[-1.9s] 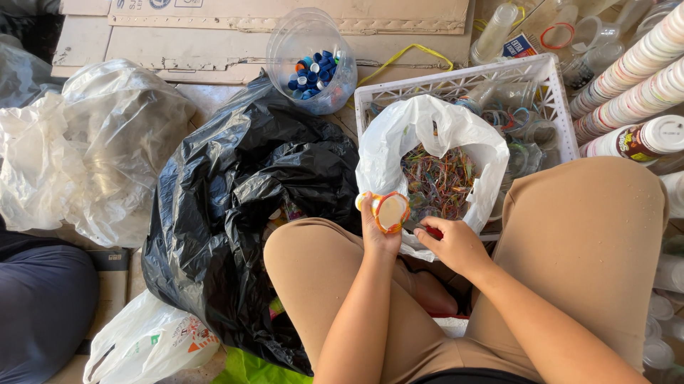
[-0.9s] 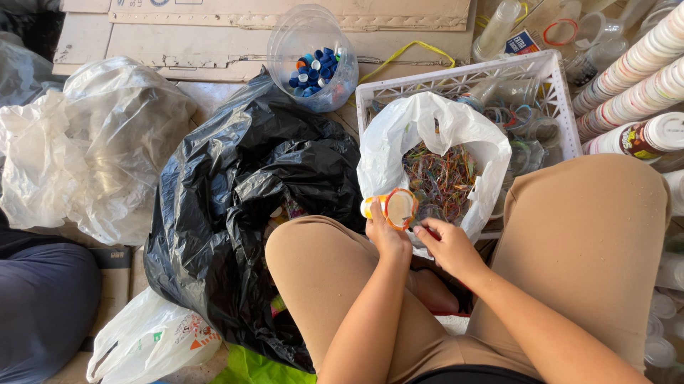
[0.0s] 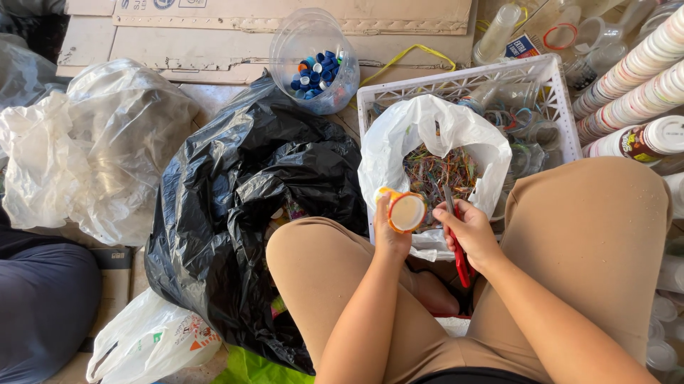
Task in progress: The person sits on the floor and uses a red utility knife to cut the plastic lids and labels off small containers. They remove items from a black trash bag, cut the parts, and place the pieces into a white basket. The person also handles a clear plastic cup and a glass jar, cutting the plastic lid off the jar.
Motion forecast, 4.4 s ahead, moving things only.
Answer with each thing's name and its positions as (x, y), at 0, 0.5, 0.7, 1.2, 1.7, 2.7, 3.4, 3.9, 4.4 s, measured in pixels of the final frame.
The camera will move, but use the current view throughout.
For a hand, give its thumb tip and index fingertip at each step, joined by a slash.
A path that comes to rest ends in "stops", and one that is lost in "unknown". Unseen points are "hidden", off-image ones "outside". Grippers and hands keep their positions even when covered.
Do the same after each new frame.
orange and white plastic cup: (402, 208) (424, 214) (424, 214) (424, 212) (443, 193) (404, 194) stops
red utility knife: (456, 240) (459, 240) (458, 238) (457, 236) (469, 221) (454, 249) (454, 254) stops
left hand: (386, 190)/(389, 193) (403, 195)/(419, 190) (397, 198)/(420, 199) (396, 199)/(406, 195) (403, 195)/(385, 185) (390, 187)/(403, 192) (402, 195)/(382, 185) (407, 198)/(374, 188) (422, 205)/(376, 187)
right hand: (436, 211)/(438, 211) (436, 211)/(444, 208) (435, 212)/(444, 209) (436, 209)/(447, 208) (457, 192)/(467, 192) (441, 210)/(434, 214) stops

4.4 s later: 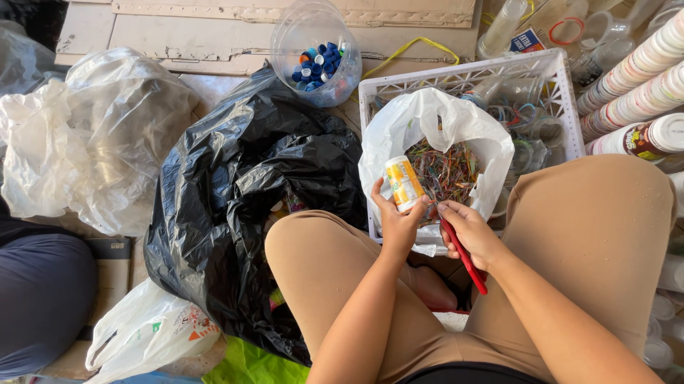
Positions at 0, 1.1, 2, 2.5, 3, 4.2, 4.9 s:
left hand: (425, 199)/(379, 180) (416, 196)/(393, 182) (411, 196)/(378, 185) (415, 194)/(384, 182) (407, 193)/(376, 186) (408, 195)/(371, 187) (401, 201)/(373, 190)

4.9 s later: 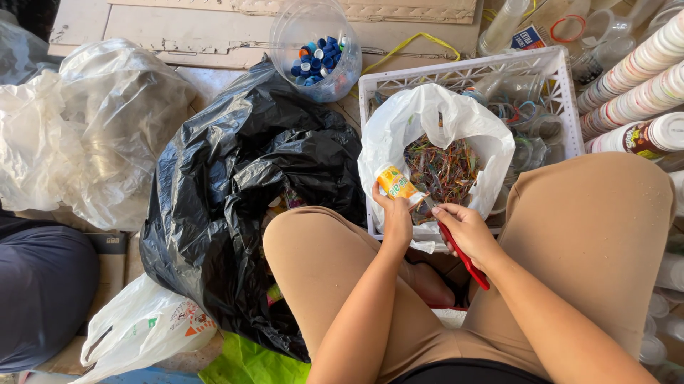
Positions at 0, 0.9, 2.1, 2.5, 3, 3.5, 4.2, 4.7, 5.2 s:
left hand: (403, 198)/(375, 186) (411, 193)/(379, 185) (410, 188)/(376, 188) (408, 188)/(370, 188) (411, 198)/(376, 185) (412, 191)/(384, 178) (413, 190)/(374, 176) (420, 191)/(380, 176) (425, 195)/(383, 178)
right hand: (438, 210)/(433, 211) (441, 210)/(435, 212) (436, 212)/(431, 213) (436, 213)/(432, 214) (438, 210)/(432, 212) (441, 205)/(435, 208) (440, 207)/(434, 210) (444, 202)/(438, 211) (442, 196)/(446, 220)

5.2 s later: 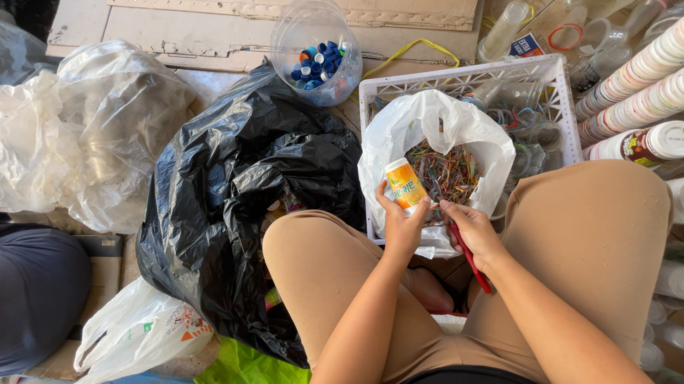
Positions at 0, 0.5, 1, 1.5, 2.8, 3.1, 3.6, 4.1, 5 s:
orange and white plastic cup: (406, 185) (386, 186) (407, 188) (423, 190) (403, 191) stops
red utility knife: (465, 251) (475, 240) (469, 235) (465, 222) (457, 255) stops
left hand: (427, 199)/(384, 183) (403, 191)/(366, 187) (413, 192)/(391, 188) (423, 197)/(420, 188) (419, 204)/(394, 188) (423, 210)/(395, 189) (423, 211)/(389, 188) (421, 207)/(388, 189) (429, 208)/(384, 187)
right hand: (444, 201)/(447, 225) (459, 188)/(455, 210) (462, 191)/(453, 191) (440, 220)/(441, 209) (441, 217)/(433, 221) stops

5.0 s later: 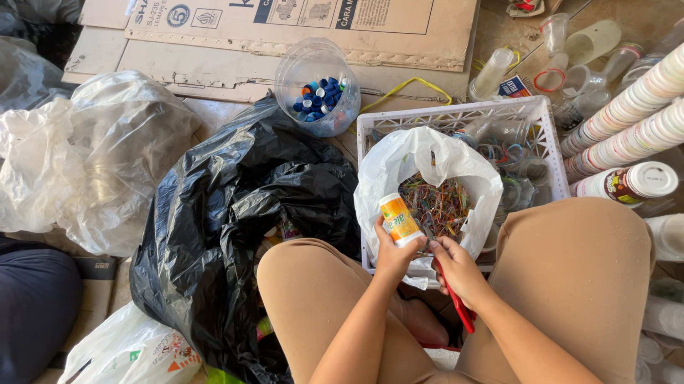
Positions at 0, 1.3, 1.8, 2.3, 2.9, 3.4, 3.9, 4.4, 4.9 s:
orange and white plastic cup: (400, 220) (401, 214) (402, 217) (403, 222) (399, 222) (405, 221) (408, 231) (418, 242) (421, 240)
red utility knife: (450, 286) (453, 287) (453, 282) (451, 287) (451, 288) (454, 283) (457, 276) (461, 268) (463, 261)
left hand: (423, 238)/(380, 215) (407, 225)/(384, 212) (410, 227)/(394, 220) (414, 227)/(399, 223) (399, 222)/(386, 222) (407, 224)/(384, 216) (397, 218)/(393, 223) (406, 222)/(423, 228) (410, 220)/(425, 232)
right hand: (434, 243)/(427, 252) (434, 241)/(429, 247) (435, 240)/(430, 245) (434, 243)/(429, 249) (432, 248)/(426, 254) (435, 244)/(430, 249) (447, 232)/(442, 238) (439, 241)/(437, 229) (442, 240)/(442, 232)

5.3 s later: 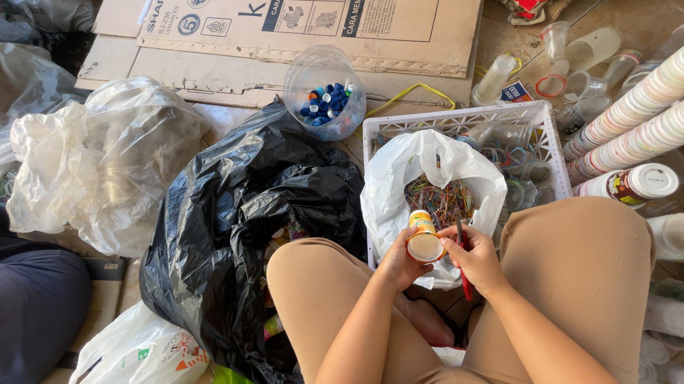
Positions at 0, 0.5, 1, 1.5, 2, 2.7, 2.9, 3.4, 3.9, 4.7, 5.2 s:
orange and white plastic cup: (424, 238) (406, 223) (413, 241) (396, 246) (384, 249) (386, 251) (382, 248) (385, 249) (384, 247) (390, 248) (401, 253)
red utility knife: (464, 261) (460, 252) (456, 244) (447, 250) (450, 255) (446, 254) (443, 253) (443, 257) (448, 257) stops
left hand: (415, 223)/(429, 236) (418, 239)/(399, 207) (432, 253)/(399, 222) (412, 246)/(377, 220) (391, 241)/(381, 236) (390, 246)/(384, 236) (388, 243)/(382, 235) (392, 244)/(385, 235) (390, 240)/(385, 235) (400, 248)/(392, 239) (421, 253)/(408, 245)
right hand: (442, 242)/(442, 234) (453, 226)/(449, 223) (458, 245)/(440, 233) (436, 257)/(428, 237) (422, 259)/(419, 243) (423, 257)/(419, 243) (432, 256)/(424, 244) (427, 261)/(419, 247) (426, 263)/(421, 247) (441, 254)/(433, 246) (435, 252)/(434, 263)

